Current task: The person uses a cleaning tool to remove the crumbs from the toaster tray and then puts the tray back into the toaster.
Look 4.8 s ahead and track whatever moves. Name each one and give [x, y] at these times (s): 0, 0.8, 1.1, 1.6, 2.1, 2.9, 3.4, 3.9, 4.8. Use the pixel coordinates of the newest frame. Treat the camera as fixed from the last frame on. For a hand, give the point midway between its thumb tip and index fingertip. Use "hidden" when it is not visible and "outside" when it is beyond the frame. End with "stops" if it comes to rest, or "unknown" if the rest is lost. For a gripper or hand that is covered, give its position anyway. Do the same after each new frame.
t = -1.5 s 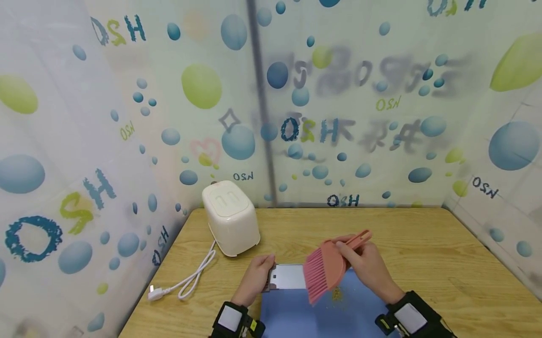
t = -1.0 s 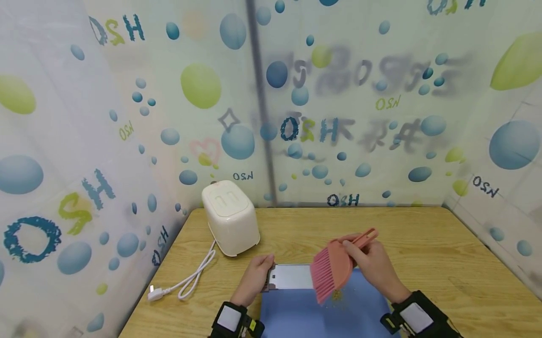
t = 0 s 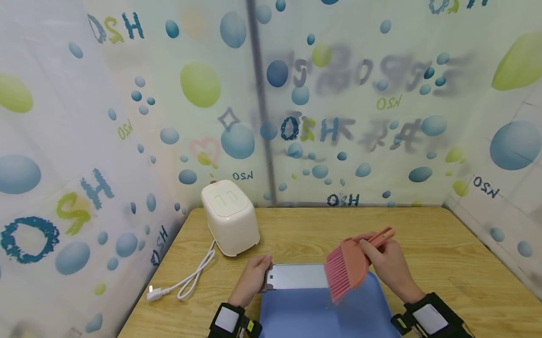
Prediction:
pink hand brush: [351, 265] [341, 244] [320, 245] [295, 261] [296, 265] [308, 265] [317, 265] [322, 264] [334, 264]
metal crumb tray: [296, 277] [296, 276] [293, 278] [307, 277] [309, 279] [281, 276] [285, 277] [288, 277] [295, 276]
right hand: [365, 238] [354, 224] [330, 224] [302, 239] [304, 242] [318, 242] [327, 244] [333, 243] [348, 242]

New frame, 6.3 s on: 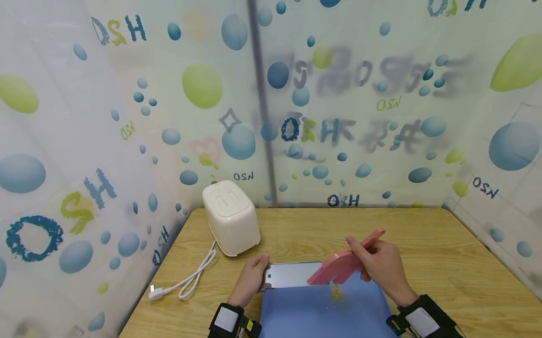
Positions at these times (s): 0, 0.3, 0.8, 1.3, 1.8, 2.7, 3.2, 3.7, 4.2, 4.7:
pink hand brush: [341, 265] [342, 264] [347, 258] [327, 241] [298, 257] [301, 265] [311, 265] [323, 265] [333, 266] [344, 265]
metal crumb tray: [295, 275] [295, 275] [295, 275] [297, 276] [310, 276] [275, 277] [282, 276] [287, 277] [292, 277] [294, 277]
right hand: [357, 249] [360, 249] [368, 239] [341, 217] [307, 233] [311, 242] [322, 241] [335, 241] [346, 240] [358, 240]

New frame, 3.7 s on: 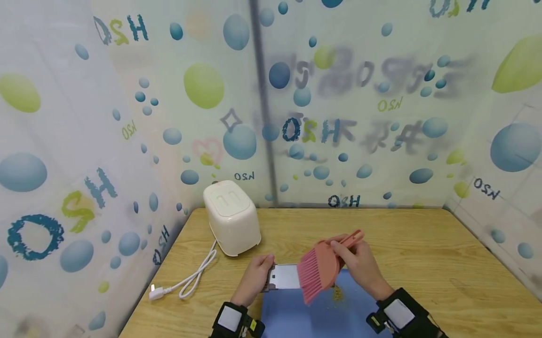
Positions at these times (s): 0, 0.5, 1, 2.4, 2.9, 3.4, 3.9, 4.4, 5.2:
pink hand brush: [324, 266] [334, 266] [345, 266] [355, 257] [358, 235] [360, 231] [359, 232] [360, 239] [363, 239]
metal crumb tray: [288, 277] [293, 278] [294, 277] [294, 275] [294, 272] [291, 268] [290, 268] [292, 270] [292, 265]
right hand: [336, 241] [347, 241] [359, 240] [367, 234] [372, 225] [375, 222] [376, 229] [378, 253] unknown

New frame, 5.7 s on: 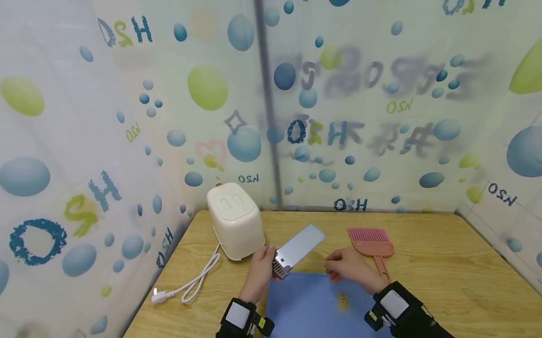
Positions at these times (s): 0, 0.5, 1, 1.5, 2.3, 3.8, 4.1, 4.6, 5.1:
metal crumb tray: [298, 250] [301, 240] [295, 240] [284, 250] [278, 274] [261, 267] [259, 266] [258, 265] [256, 262]
left hand: [283, 249] [296, 248] [296, 254] [274, 250] [238, 217] stops
right hand: [331, 263] [314, 256] [312, 251] [305, 258] [300, 275] [282, 269] [281, 268] [278, 265] [274, 260]

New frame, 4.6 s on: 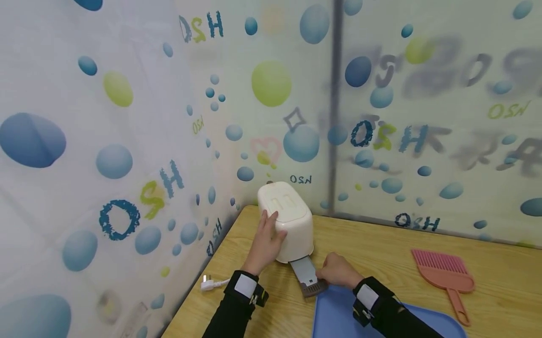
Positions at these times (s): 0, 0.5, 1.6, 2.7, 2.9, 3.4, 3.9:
metal crumb tray: [306, 273] [304, 269] [304, 268] [299, 263] stops
right hand: [328, 277] [324, 270] [322, 253] [316, 245] [316, 243] stops

